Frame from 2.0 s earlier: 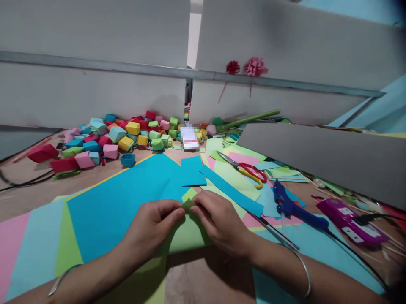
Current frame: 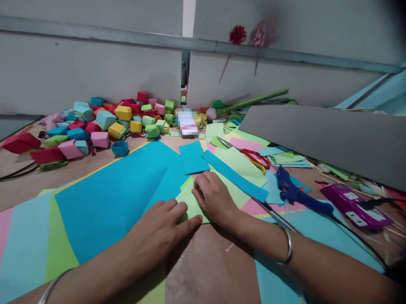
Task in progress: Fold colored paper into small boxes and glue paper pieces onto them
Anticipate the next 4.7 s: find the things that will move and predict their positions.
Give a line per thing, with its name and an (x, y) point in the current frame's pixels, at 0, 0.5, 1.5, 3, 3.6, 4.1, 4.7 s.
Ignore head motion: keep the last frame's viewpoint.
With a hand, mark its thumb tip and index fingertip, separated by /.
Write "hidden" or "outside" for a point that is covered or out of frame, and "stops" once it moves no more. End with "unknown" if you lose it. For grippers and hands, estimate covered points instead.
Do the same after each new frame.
light green square paper: (192, 204) (184, 210) (197, 203) (198, 204) (198, 203) (195, 201) (187, 168)
left hand: (187, 232)/(199, 221) (165, 265)/(165, 248) (193, 248)/(196, 220) (192, 247)/(199, 218) (195, 248)/(199, 218) (196, 245)/(204, 218) (164, 178)/(156, 158)
right hand: (197, 187)/(196, 191) (196, 187)/(195, 191) (220, 250)/(201, 224) unknown

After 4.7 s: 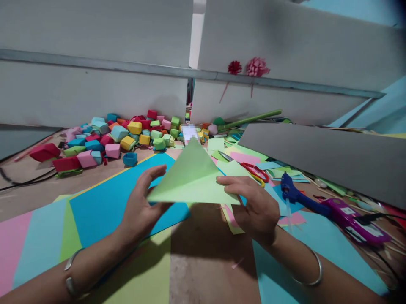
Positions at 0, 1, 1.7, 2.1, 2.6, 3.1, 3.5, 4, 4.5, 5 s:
light green square paper: (193, 178) (194, 183) (193, 193) (191, 193) (187, 188) (191, 189) (193, 197) (183, 196) (181, 201) (182, 203)
left hand: (173, 186)/(165, 169) (172, 191)/(176, 187) (180, 194)/(178, 184) (176, 192)/(179, 187) (179, 193)/(180, 187) (174, 186)/(173, 185) (175, 193)/(177, 192) (168, 191)/(170, 189) (164, 190)/(168, 191) (163, 193)/(168, 193)
right hand: (235, 193)/(225, 195) (213, 198)/(211, 191) (213, 191)/(208, 181) (214, 198)/(205, 193) (210, 194)/(210, 198) (210, 190)/(218, 200) (214, 184)/(215, 182) (200, 182)/(201, 185) (200, 185)/(201, 190) (201, 185)/(200, 190)

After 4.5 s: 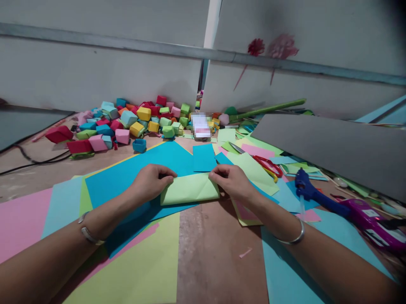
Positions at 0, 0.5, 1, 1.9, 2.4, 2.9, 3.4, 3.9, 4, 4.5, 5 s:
light green square paper: (190, 189) (191, 192) (191, 194) (195, 195) (198, 195) (199, 196) (198, 195) (198, 197) (198, 197) (198, 195) (189, 196)
left hand: (174, 178)/(177, 179) (173, 180)/(176, 180) (173, 184)/(176, 184) (187, 185)/(190, 187) (192, 189)/(186, 187) (191, 207)/(195, 187) (192, 208)/(198, 187) (194, 210)/(197, 186) (194, 210)/(197, 186) (195, 207)/(194, 179) (159, 206)/(158, 172)
right hand: (210, 175)/(211, 180) (211, 175)/(210, 180) (210, 178)/(208, 182) (209, 180)/(207, 185) (208, 179)/(207, 184) (209, 180)/(206, 184) (204, 214)/(197, 213) (236, 227)/(229, 228) (238, 221)/(234, 227) (210, 217)/(202, 207) (208, 215)/(204, 212)

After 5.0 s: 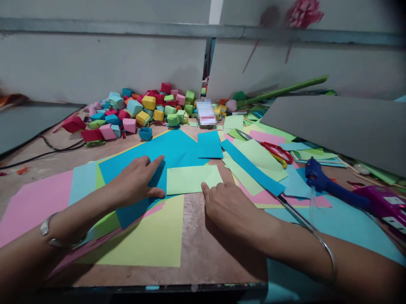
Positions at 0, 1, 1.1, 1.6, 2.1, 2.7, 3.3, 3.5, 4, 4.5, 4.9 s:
light green square paper: (193, 180) (191, 190) (194, 190) (199, 191) (188, 207) (179, 185) (182, 170) (183, 169) (183, 169) (187, 183) (188, 185)
left hand: (165, 189)/(164, 158) (183, 186)/(178, 190) (187, 192)/(179, 189) (195, 230)/(213, 180) (175, 190)/(189, 172) (166, 177)/(174, 171) (153, 162)/(165, 169) (160, 168)/(157, 138) (160, 167)/(157, 166) (166, 172)/(165, 178) (171, 175)/(170, 180)
right hand: (211, 196)/(208, 195) (203, 180)/(206, 184) (207, 178)/(208, 186) unknown

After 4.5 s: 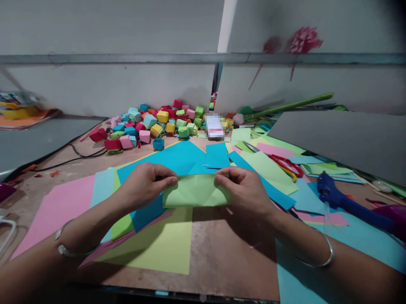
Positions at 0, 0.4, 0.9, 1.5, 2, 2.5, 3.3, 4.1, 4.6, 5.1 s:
light green square paper: (197, 191) (198, 193) (198, 197) (200, 198) (202, 198) (199, 197) (203, 199) (202, 198) (197, 197) (213, 210)
left hand: (179, 179)/(177, 186) (182, 182)/(180, 188) (183, 186)/(182, 191) (184, 192)/(198, 191) (195, 199)/(198, 190) (195, 199)/(197, 190) (194, 200)/(197, 191) (196, 213)/(188, 190) (175, 188)/(173, 181) (198, 197)/(198, 195)
right hand: (216, 177)/(214, 180) (216, 178)/(216, 187) (215, 182)/(216, 187) (214, 183)/(216, 188) (213, 182)/(214, 185) (200, 204)/(205, 207) (252, 213)/(248, 216) (220, 214)/(221, 220) (222, 214)/(221, 222) (221, 199)/(215, 186)

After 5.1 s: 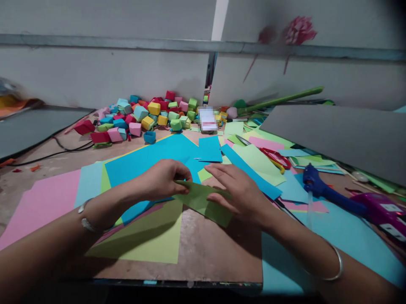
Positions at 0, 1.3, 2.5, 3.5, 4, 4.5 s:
light green square paper: (203, 201) (203, 176) (211, 159) (198, 169) (198, 167) (191, 166)
left hand: (188, 189)/(188, 187) (193, 165)/(185, 166) (207, 181)/(202, 187) (201, 144)/(201, 153) (195, 168)/(195, 157) (188, 175)/(191, 162)
right hand: (210, 190)/(205, 178) (210, 192)/(207, 187) (234, 159)/(237, 171) (214, 182)/(222, 189) (222, 175)/(215, 156) (209, 191)/(198, 185)

